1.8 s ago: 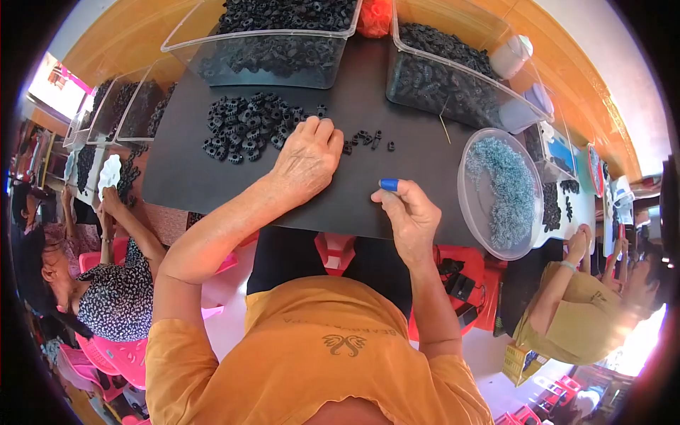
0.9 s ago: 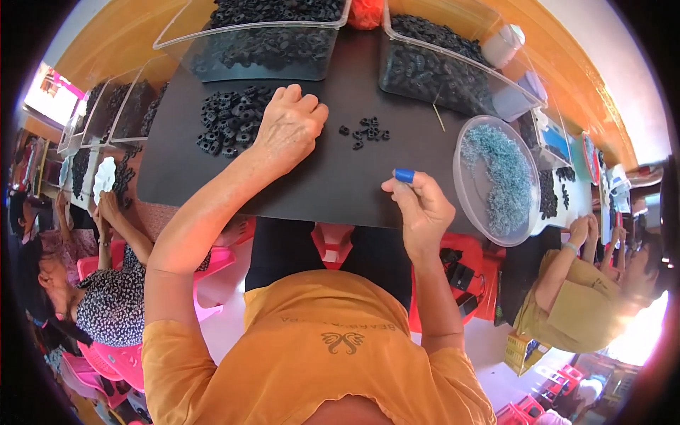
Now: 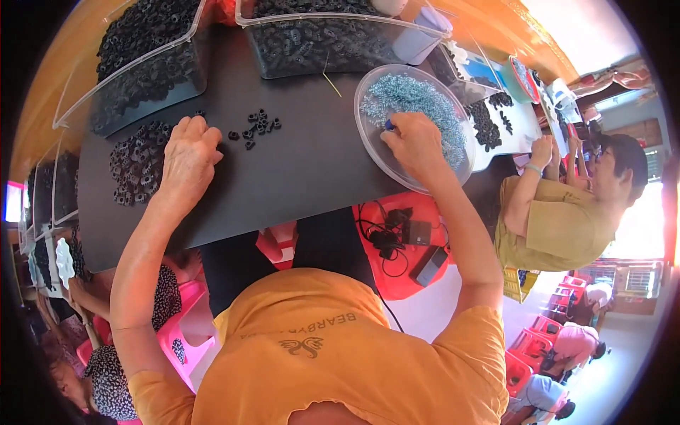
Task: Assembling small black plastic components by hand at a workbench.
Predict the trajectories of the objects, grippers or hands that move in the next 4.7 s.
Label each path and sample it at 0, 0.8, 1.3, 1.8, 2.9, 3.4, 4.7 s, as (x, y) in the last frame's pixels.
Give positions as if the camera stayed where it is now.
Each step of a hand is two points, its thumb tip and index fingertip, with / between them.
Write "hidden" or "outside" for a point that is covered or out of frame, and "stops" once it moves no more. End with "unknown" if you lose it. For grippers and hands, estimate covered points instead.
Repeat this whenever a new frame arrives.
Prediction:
black plastic housing: hidden (235, 168) (248, 177) (250, 177) (251, 184) hidden (247, 184)
left hand: (212, 154)/(214, 139) (238, 176)/(234, 164) (253, 186)/(251, 165) (244, 175)/(243, 169) (249, 187)/(250, 175) unknown
right hand: (390, 133)/(395, 129) (386, 125)/(394, 123) (392, 128)/(394, 120) (276, 181)/(276, 170) (275, 166)/(281, 156) (289, 126)/(292, 122) (261, 178)/(261, 173)

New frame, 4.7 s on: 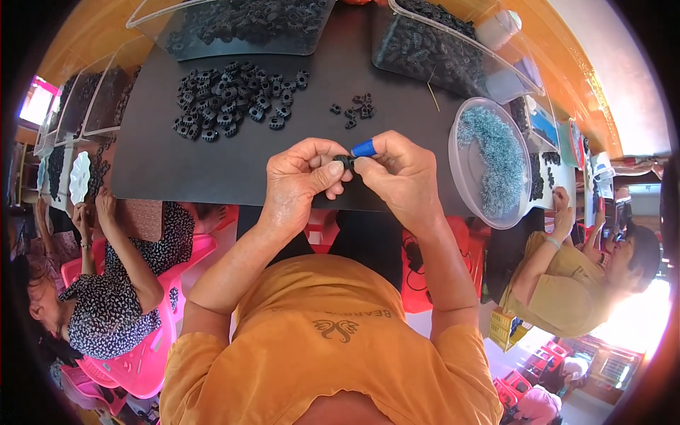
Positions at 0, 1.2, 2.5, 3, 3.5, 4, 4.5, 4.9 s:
left hand: (342, 163)/(343, 152) (340, 170)/(345, 160) (317, 184)/(332, 166) (365, 135)/(372, 125) (431, 5)/outside (285, 111)/(307, 93) (266, 128)/(270, 112) (271, 132)/(273, 114)
right hand: (361, 162)/(362, 157) (355, 167)/(361, 166) (384, 161)/(382, 157) (397, 177)/(395, 168) (489, 163)/(489, 155) (465, 158)/(468, 153) (457, 152)/(464, 149) (469, 161)/(475, 157)

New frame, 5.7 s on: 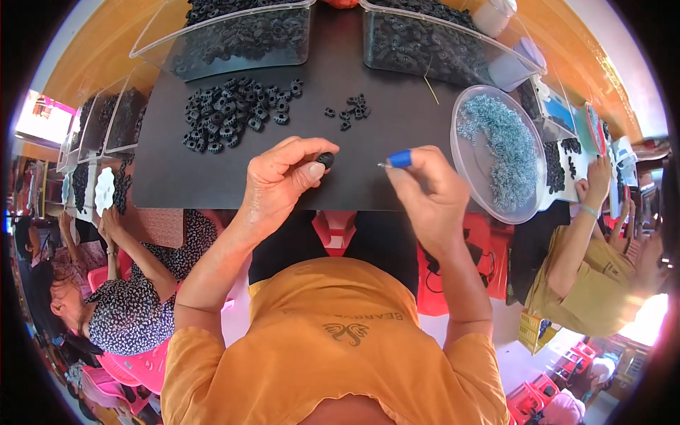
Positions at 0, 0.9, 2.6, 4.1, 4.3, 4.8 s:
black plastic housing: (325, 160) (333, 159) (322, 158) (320, 147) (323, 150) (330, 162)
small light-blue spring: (382, 166) (344, 162) hidden hidden hidden hidden
small black plastic insert: hidden hidden hidden (330, 151) (332, 155) (339, 161)
left hand: (325, 167)/(333, 149) (327, 159)/(327, 147) (321, 163)/(320, 148) (324, 151)/(319, 143) (322, 152)/(320, 145) (330, 164)/(329, 157)
right hand: (394, 172)/(398, 163) (356, 171)/(358, 161) (359, 138)/(362, 133) (338, 157)/(341, 146) (336, 165)/(340, 154) (356, 155)/(359, 155)

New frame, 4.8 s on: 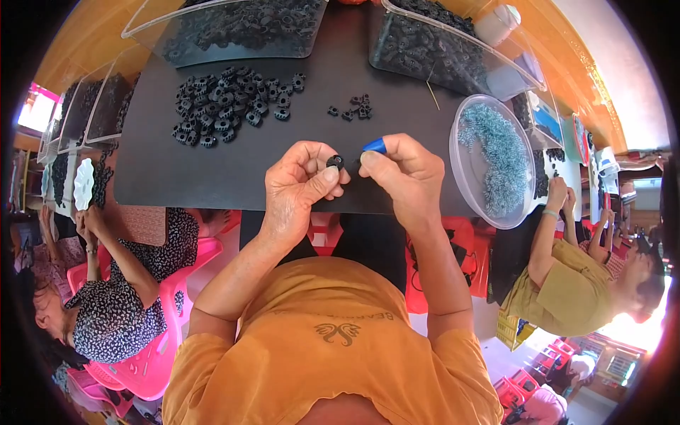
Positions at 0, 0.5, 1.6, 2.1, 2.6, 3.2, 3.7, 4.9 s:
black plastic housing: (336, 163) (342, 172) (342, 176) (343, 177) (339, 175) (339, 170) hidden hidden
small black plastic insert: (345, 162) (351, 168) (352, 174) (352, 176) hidden hidden hidden hidden
left hand: (337, 165)/(335, 158) (342, 175)/(341, 162) (345, 183)/(343, 169) (346, 182)/(346, 172) (344, 178)/(343, 169) (337, 175)/(342, 166) (326, 158)/(322, 154) outside
right hand: (364, 158)/(367, 157) (356, 162)/(357, 160) (359, 174)/(367, 166) (363, 174)/(366, 165) (353, 174)/(363, 170) (357, 177)/(360, 166) (371, 176)/(375, 159) (370, 175)/(370, 162)

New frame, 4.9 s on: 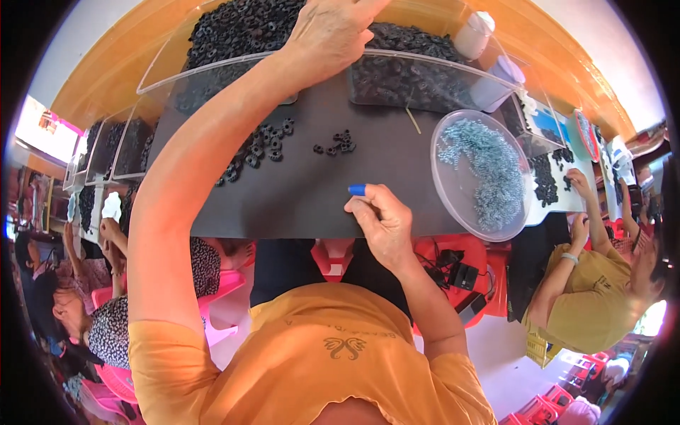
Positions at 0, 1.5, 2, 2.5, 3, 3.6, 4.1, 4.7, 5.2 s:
black plastic housing: (275, 156) hidden (307, 183) (324, 189) (329, 198) (330, 201) (329, 201) (326, 194) (325, 194)
left hand: (366, 30)/(389, 8) (294, 182)/(302, 170) (308, 188)/(310, 177) (325, 185)/(331, 178) (332, 207)/(334, 191) (334, 208)/(334, 194) (337, 207)/(335, 194) (329, 197)/(332, 188) (328, 199)/(332, 189)
right hand: (357, 204)/(355, 192) (460, 170)/(468, 172) (458, 183)/(462, 185) (354, 207)/(356, 203) (351, 209)/(352, 211) (349, 201)/(354, 211) (345, 197)/(350, 201) (360, 153)/(371, 147) (369, 159)/(374, 151)

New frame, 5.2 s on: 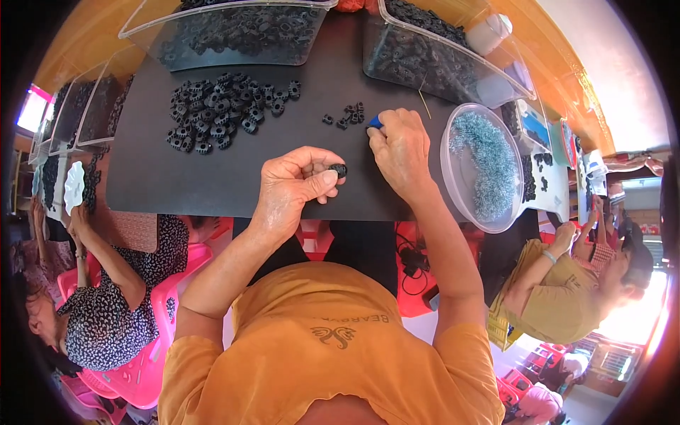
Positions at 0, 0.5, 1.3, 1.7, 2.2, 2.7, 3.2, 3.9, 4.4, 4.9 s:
small black plastic insert: hidden (354, 163) (345, 174) hidden hidden hidden hidden hidden hidden hidden
left hand: (337, 174)/(340, 163) (333, 168)/(337, 160) (334, 175)/(340, 170) (334, 174)/(339, 171) (330, 170)/(335, 166) (309, 169)/(311, 163) (314, 180)/(321, 167) (411, 8)/(415, 1) (321, 43)/(332, 31) (270, 123)/(285, 108)
right hand: (374, 134)/(381, 126) (362, 167)/(359, 156) (351, 175)/(356, 173) (350, 177)/(358, 175) (346, 174)/(351, 168) (368, 173)/(371, 162) (367, 175)/(370, 168) (455, 157)/(462, 157) (462, 152)/(465, 151) (468, 153)/(467, 147)

